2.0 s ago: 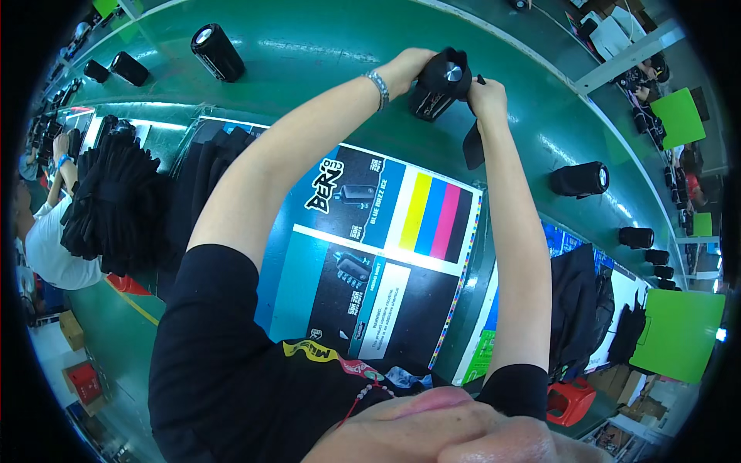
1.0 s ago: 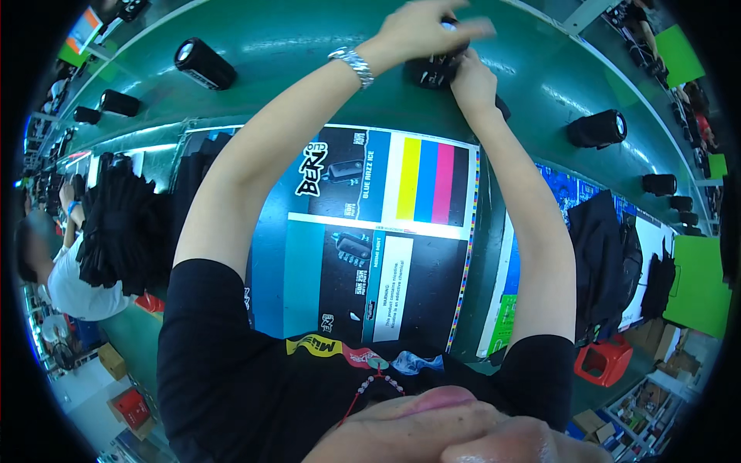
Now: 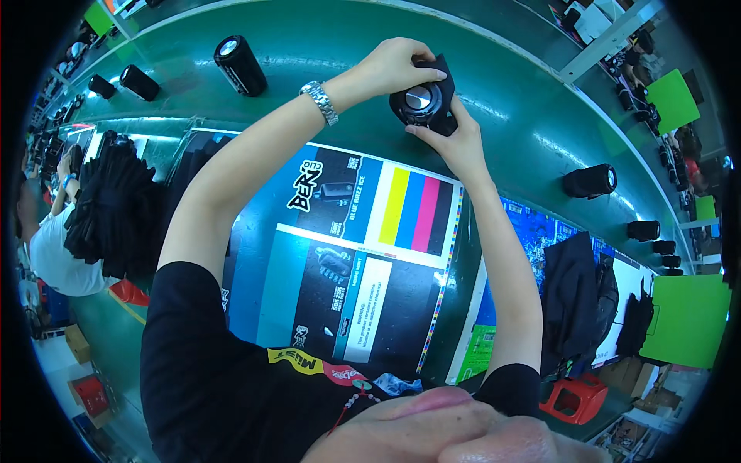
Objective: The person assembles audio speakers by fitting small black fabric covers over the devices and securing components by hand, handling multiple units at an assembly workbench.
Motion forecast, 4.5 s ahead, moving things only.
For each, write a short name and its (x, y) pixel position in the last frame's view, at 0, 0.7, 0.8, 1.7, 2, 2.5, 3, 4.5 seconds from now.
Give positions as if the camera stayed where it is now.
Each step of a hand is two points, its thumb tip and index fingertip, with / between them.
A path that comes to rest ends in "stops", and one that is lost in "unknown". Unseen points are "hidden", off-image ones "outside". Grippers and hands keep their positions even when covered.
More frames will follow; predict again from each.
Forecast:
black cylindrical speaker: (423, 102) (491, 109) (490, 113) (501, 126) (521, 149) stops
black fabric sleeve: (431, 93) (496, 102) (494, 106) (498, 131) (518, 153) stops
black fabric sleeve: (471, 160) (506, 173) (519, 177) (532, 180) (535, 181) (433, 127) (336, 164) (379, 66)
left hand: (439, 75)/(432, 60) (440, 14)/(443, 22) (440, 25)/(450, 38) (461, 93)/(477, 112) (458, 79)/(461, 89) (412, 119)/(426, 121) (294, 134)/(317, 127) (377, 30)/(383, 47)
right hand: (412, 129)/(434, 94) (472, 128)/(485, 102) (482, 144)/(482, 119) (497, 108)/(489, 105) (586, 162)/(564, 147) (507, 132)/(441, 132) (366, 158)/(371, 149) (400, 67)/(394, 73)

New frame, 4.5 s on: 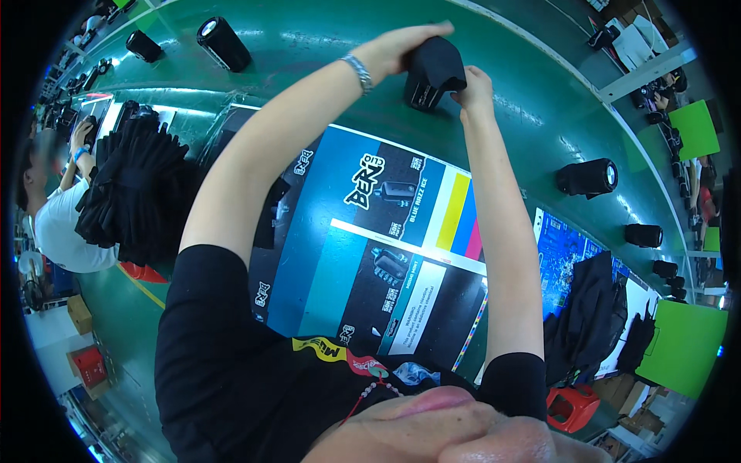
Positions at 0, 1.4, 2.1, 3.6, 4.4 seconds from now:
black cylindrical speaker: (426, 86) (495, 94) (496, 106) (517, 119) (576, 185)
black fabric sleeve: (437, 63) (498, 85) (504, 106) (514, 124) (573, 186)
left hand: (440, 25)/(443, 44) (396, 33)/(424, 43) (492, 62)/(472, 60) (499, 79)/(497, 95) (243, 159)/(242, 148)
right hand: (457, 66)/(451, 72) (509, 90)/(521, 75) (483, 97)/(508, 83) (531, 95)/(519, 89) (409, 183)/(405, 173)

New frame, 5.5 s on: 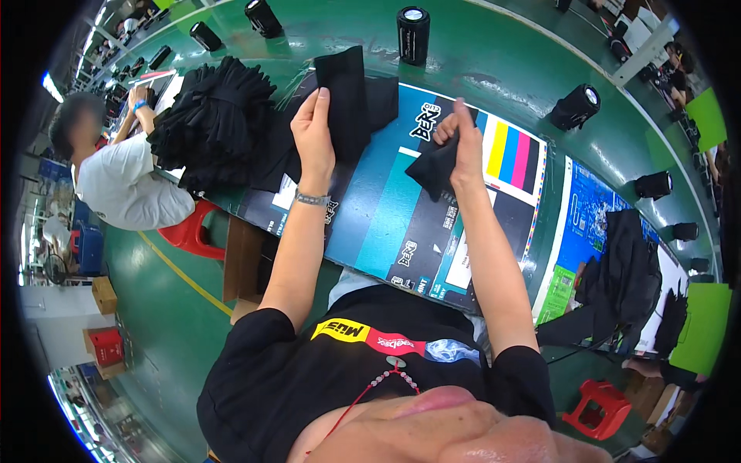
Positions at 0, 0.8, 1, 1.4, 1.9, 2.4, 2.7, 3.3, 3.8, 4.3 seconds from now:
black cylindrical speaker: (412, 35) (412, 35) (412, 35) (412, 35) (412, 35) (457, 46) (472, 45) (515, 28) (512, 42) (516, 50)
black fabric sleeve: (343, 98) (424, 123) (438, 62) (441, 28) (456, 41) (457, 59) (469, 62) (493, 35) (501, 57) (512, 40)
black fabric sleeve: (438, 160) (480, 153) (476, 100) (462, 71) (488, 86) (487, 108) (494, 117) (491, 94) (507, 109) (516, 102)
left hand: (327, 91)/(334, 86) (409, 77)/(415, 90) (421, 48)/(428, 48) (429, 19)/(432, 20) (456, 17)/(458, 31) (449, 53)/(450, 55) (458, 43)/(456, 42) (460, 37)/(455, 36) (495, 37)/(486, 38) (510, 40)/(503, 37)
right hand: (458, 105)/(449, 118) (467, 100)/(455, 99) (468, 49)/(467, 53) (465, 25)/(472, 29) (475, 50)/(481, 57) (480, 72)/(481, 72) (485, 78)/(487, 75) (500, 42)/(496, 45) (485, 63)/(503, 55) (496, 56)/(507, 58)

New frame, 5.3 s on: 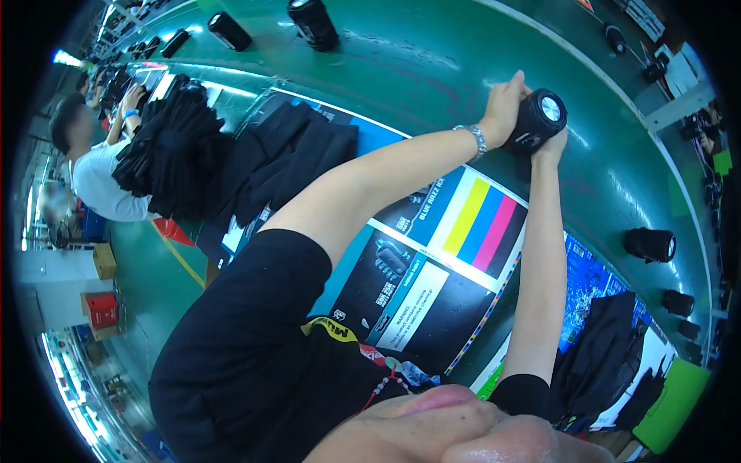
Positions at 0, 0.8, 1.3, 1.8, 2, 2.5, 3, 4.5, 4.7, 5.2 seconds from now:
black cylindrical speaker: (536, 120) (549, 166) stops
black cylindrical speaker: (229, 30) (229, 30) (229, 30) (229, 30) (229, 30) (229, 30) (229, 30) (334, 43) (348, 50) (302, 43)
black fabric sleeve: (533, 124) (546, 168) stops
black fabric sleeve: hidden (394, 249) (389, 228) (375, 256) (358, 229) (244, 26) (271, 17) (354, 43) (364, 51) (334, 45)
left hand: (521, 72)/(534, 100) (418, 222)/(427, 208) (392, 196)/(403, 185) (363, 212)/(380, 214) (337, 169)/(366, 176) (227, 14)/(236, 6) (255, 11)/(257, 11) (340, 41)/(344, 42) (328, 19)/(346, 20) (290, 23)/(306, 24)
right hand: (554, 110)/(543, 101) (460, 190)/(418, 169) (419, 206)/(399, 197) (411, 245)/(391, 223) (371, 218)/(363, 197) (257, 12)/(256, 12) (283, 4)/(289, 5) (372, 49)/(373, 56) (387, 59)/(388, 60) (346, 29)/(352, 39)

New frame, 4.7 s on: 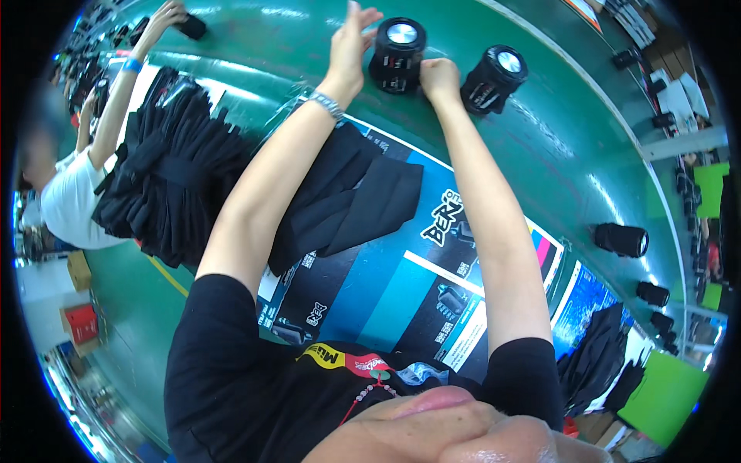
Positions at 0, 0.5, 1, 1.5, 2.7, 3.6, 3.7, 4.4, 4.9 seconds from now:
black cylindrical speaker: (397, 54) (397, 58) (469, 75) (478, 100) (486, 100) (509, 118) (512, 119) (521, 117) (536, 127)
black cylindrical speaker: (493, 80) (493, 80) (493, 80) (493, 80) (493, 80) (580, 132) (580, 125) (548, 122) (604, 185)
black fabric sleeve: (397, 52) (385, 46) (440, 50) (445, 52) (473, 97) (480, 97) (483, 97) (504, 106) (529, 127)
left hand: (375, 12)/(390, 15) (335, 10)/(351, 14) (464, 29)/(457, 10) (468, 53)/(463, 45) (458, 51)/(464, 70) (518, 139)/(533, 81) (527, 145)/(536, 85) (548, 162)/(551, 103) (551, 166)/(571, 118)
right hand: (425, 66)/(424, 66) (419, 37)/(408, 44) (415, 66)/(479, 59) (439, 76)/(478, 61) (523, 91)/(509, 97) (562, 139)/(591, 143) (560, 138)/(590, 143) (540, 142)/(575, 112) (583, 179)/(610, 177)

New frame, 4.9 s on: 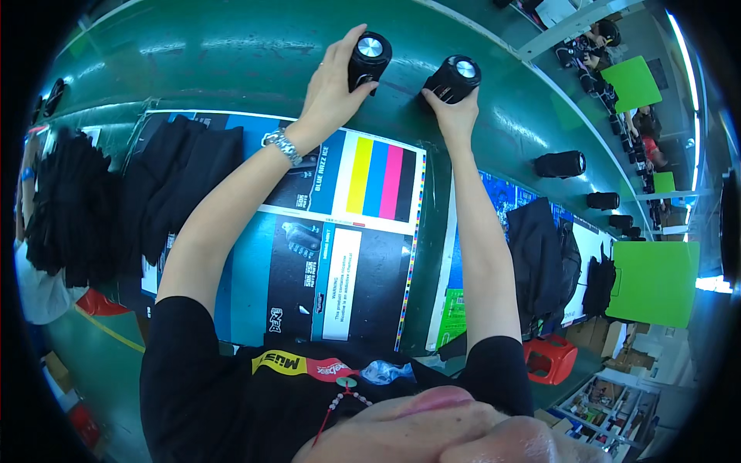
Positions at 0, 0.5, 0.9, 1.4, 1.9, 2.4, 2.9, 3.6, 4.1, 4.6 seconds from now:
black cylindrical speaker: (367, 61) (389, 66) stops
black cylindrical speaker: (452, 80) (461, 91) (524, 162) stops
black fabric sleeve: (366, 67) (387, 68) stops
black fabric sleeve: (470, 328) (470, 328) (470, 328) (454, 312) (314, 226) (302, 209) (320, 222) (335, 208) (370, 242) (357, 319)
left hand: (372, 81)/(365, 27) (347, 137)/(316, 81) (332, 216)/(325, 173) (332, 218)/(328, 178) (330, 220)/(335, 190) (308, 198)/(310, 201) (334, 240)/(334, 221) (316, 215)/(330, 202) (329, 240)/(341, 245) (319, 354)/(318, 336)
right hand: (431, 87)/(464, 76) (437, 95)/(470, 93) (466, 195)/(489, 177) (478, 317)/(485, 312) (347, 217)/(353, 225) (319, 257)/(355, 232) (370, 217)/(357, 219) (374, 225)/(382, 218) (403, 251)/(363, 244) (386, 353)/(380, 340)

